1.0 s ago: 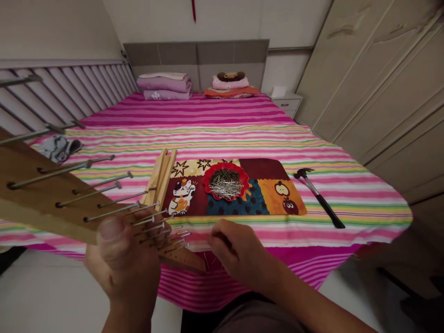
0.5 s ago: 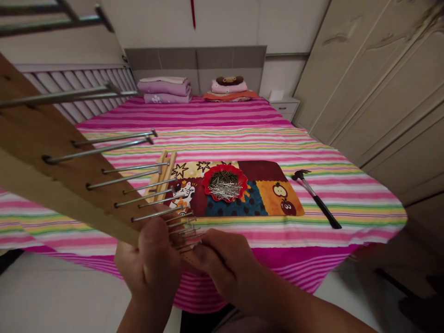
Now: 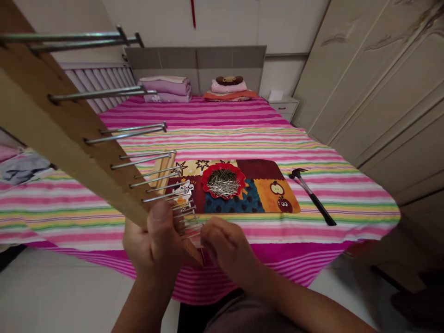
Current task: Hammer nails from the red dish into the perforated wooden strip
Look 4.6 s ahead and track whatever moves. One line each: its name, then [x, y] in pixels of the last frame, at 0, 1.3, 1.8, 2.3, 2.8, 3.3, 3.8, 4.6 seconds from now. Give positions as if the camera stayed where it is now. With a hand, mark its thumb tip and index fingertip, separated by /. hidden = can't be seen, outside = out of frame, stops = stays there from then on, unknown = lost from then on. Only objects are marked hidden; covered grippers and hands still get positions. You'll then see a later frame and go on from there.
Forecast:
wooden strip studded with nails: [114, 180] hidden [188, 250] [186, 251] [186, 252] [186, 252] [183, 254] [182, 251]
handful of loose nails: [207, 248] [207, 248] [224, 254] [218, 245] [218, 245] [217, 242] [218, 236] [209, 182]
right hand: [206, 228]/[212, 251] [239, 239]/[234, 238] [240, 266]/[230, 255] [225, 262]/[225, 236] [226, 257]/[223, 241] [226, 255]/[223, 251] [229, 243]/[228, 247] [218, 182]/[216, 180]

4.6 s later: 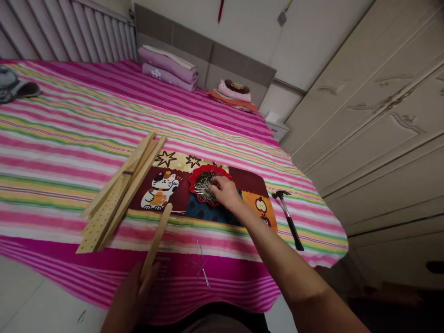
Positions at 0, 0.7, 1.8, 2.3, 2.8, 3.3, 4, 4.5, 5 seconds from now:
wooden strip studded with nails: [150, 259] [151, 263] [150, 264] [147, 264] [147, 264] [147, 263] [148, 262] [140, 262] hidden
small bunch of loose nails: [204, 274] [204, 274] [195, 261] [200, 251] [219, 191] hidden hidden hidden hidden
left hand: [157, 264]/[154, 269] [159, 265]/[153, 274] [160, 264]/[153, 273] [157, 265]/[150, 275] [157, 264]/[152, 271] [156, 265]/[150, 274] [157, 264]/[150, 277] [147, 264]/[144, 269] unknown
right hand: [211, 187]/[209, 184] [200, 247]/[199, 248] [196, 267]/[191, 262] [203, 255]/[201, 260] [220, 194]/[217, 192] [195, 265]/[194, 258] [192, 267]/[186, 264] [215, 210]/[211, 208] [201, 267]/[195, 268]

